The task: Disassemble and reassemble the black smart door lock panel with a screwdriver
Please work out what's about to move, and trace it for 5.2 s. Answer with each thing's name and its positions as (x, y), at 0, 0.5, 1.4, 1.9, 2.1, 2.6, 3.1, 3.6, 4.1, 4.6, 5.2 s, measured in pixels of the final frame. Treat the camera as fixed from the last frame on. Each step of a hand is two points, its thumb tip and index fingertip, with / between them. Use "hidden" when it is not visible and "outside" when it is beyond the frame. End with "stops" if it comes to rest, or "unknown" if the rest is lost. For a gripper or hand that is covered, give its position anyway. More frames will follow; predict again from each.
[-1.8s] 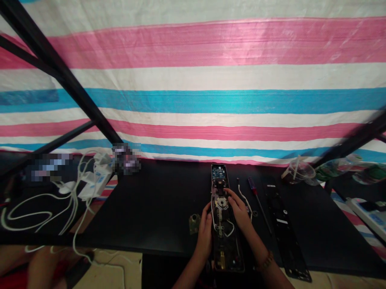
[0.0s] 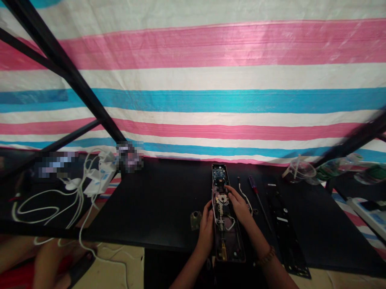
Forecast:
small brass cover plate: (195, 221) (195, 221) (195, 221) (195, 221) (195, 221) (195, 221) (201, 217) (231, 210) (233, 211) (233, 217) (233, 217)
small metal spring ring: (256, 212) (256, 212) (252, 209) (250, 207) (224, 208) (225, 210) (227, 208) hidden hidden hidden hidden
left hand: (211, 210)/(214, 202) (210, 210)/(213, 202) (219, 213)/(214, 203) (219, 212)/(214, 202) (219, 212)/(214, 202) (209, 215)/(207, 206) (199, 213)/(198, 208) (227, 212)/(227, 205) (227, 216)/(226, 206) (214, 200)/(213, 199) (219, 205)/(215, 197)
right hand: (228, 193)/(224, 187) (228, 193)/(224, 187) (251, 209)/(252, 198) (247, 208)/(245, 202) (228, 211)/(224, 206) (226, 213)/(224, 208) (231, 216)/(230, 205) (253, 217)/(248, 212) (245, 211)/(239, 206) (213, 194)/(214, 194) (220, 196)/(217, 196)

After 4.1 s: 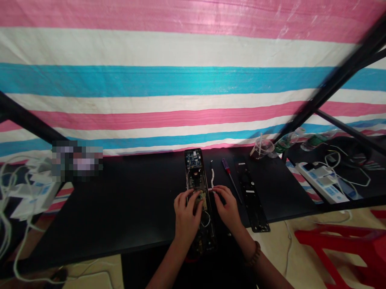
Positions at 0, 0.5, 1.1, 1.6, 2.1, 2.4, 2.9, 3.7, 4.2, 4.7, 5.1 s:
left hand: (200, 203)/(199, 194) (187, 191)/(187, 189) (192, 195)/(188, 187) (195, 198)/(189, 187) (192, 199)/(188, 189) (191, 201)/(189, 190) (188, 203)/(187, 191) (195, 204)/(193, 190) (196, 182)/(192, 172) (195, 192)/(191, 180) (194, 192)/(188, 181)
right hand: (217, 194)/(211, 191) (185, 185)/(187, 185) (193, 185)/(191, 186) (193, 186)/(190, 185) (193, 187)/(191, 187) (193, 186)/(192, 188) (195, 186)/(192, 181) (198, 170)/(192, 170) (190, 167)/(186, 168) stops

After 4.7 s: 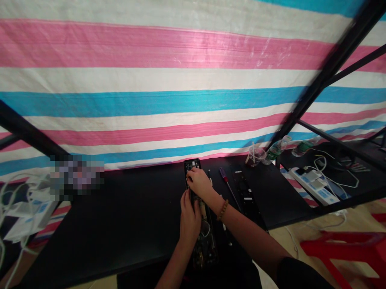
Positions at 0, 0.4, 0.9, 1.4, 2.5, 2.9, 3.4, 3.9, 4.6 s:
white connector cable: (219, 217) (219, 217) (219, 217) (219, 217) (226, 202) (229, 209) (232, 218) (227, 213) (220, 215)
left hand: (195, 200)/(191, 189) (194, 201)/(188, 191) (189, 201)/(188, 196) (189, 201)/(193, 200) (192, 209)/(189, 201) stops
right hand: (188, 178)/(186, 180) (188, 178)/(186, 179) (188, 178)/(187, 181) (189, 178)/(187, 181) (213, 165)/(210, 162) (201, 177)/(200, 180) (199, 177)/(199, 180) (204, 180)/(202, 173) (215, 193)/(210, 187)

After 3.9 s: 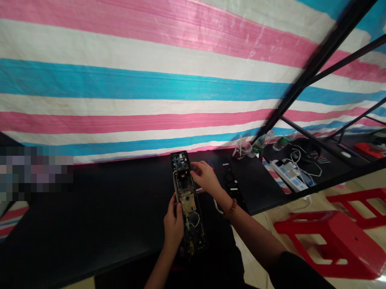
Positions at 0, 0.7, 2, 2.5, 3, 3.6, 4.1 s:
long black back plate: (233, 189) (233, 189) (233, 189) (236, 190) (238, 189) (238, 192) (242, 194)
white connector cable: (215, 203) (208, 206) (207, 199) (207, 199) (207, 199) (207, 199) (204, 192)
left hand: (179, 202)/(176, 193) (179, 202)/(174, 195) (158, 200)/(157, 199) (155, 201)/(154, 201) (159, 201)/(158, 200) (216, 221)/(218, 212) (221, 207)/(222, 202)
right hand: (192, 172)/(190, 166) (203, 185)/(199, 179) (213, 218)/(210, 214) (245, 215)/(247, 207) (249, 215)/(251, 205) (247, 214)/(249, 203) (254, 216)/(251, 209)

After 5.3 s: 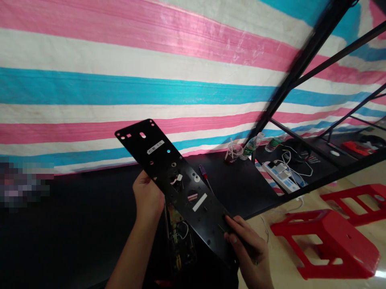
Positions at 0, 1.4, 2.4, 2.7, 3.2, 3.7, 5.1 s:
long black back plate: (182, 186) (179, 203) (178, 211) stops
white connector cable: (178, 179) (192, 209) stops
left hand: (170, 168)/(162, 172) (169, 194)/(167, 185) (169, 204)/(162, 191) (168, 205)/(163, 193) (170, 207)/(162, 196) stops
right hand: (230, 237)/(228, 221) (188, 241)/(197, 217) (187, 267)/(184, 259) (186, 263)/(182, 256) (190, 261)/(185, 256) (191, 259)/(188, 254) (191, 255)/(189, 252)

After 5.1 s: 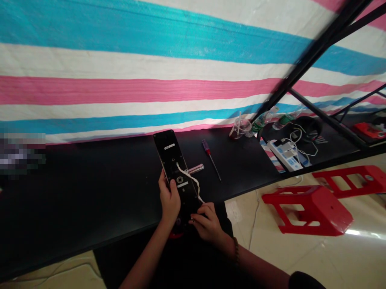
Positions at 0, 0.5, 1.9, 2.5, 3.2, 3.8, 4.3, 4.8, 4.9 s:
red and purple handled screwdriver: (210, 157) (210, 157) (210, 157) (212, 158) (237, 178) (227, 192) (224, 183) (226, 196) (229, 179)
tiny screw: hidden hidden hidden hidden (161, 184) (166, 191) (167, 191) (173, 192) (171, 197)
left hand: (172, 180)/(164, 169) (173, 179)/(164, 170) (161, 183)/(158, 171) (146, 177)/(148, 178) (157, 182)/(157, 181) (163, 190)/(163, 188) (164, 192)/(162, 190) (171, 194)/(170, 193) (169, 198)/(167, 196)
right hand: (193, 220)/(191, 218) (196, 217)/(196, 218) (198, 221)/(200, 210) (213, 166)/(215, 168) (218, 179)/(216, 179) (207, 193)/(204, 193) (208, 187)/(206, 187) (207, 196)/(199, 197) (212, 184)/(205, 187)

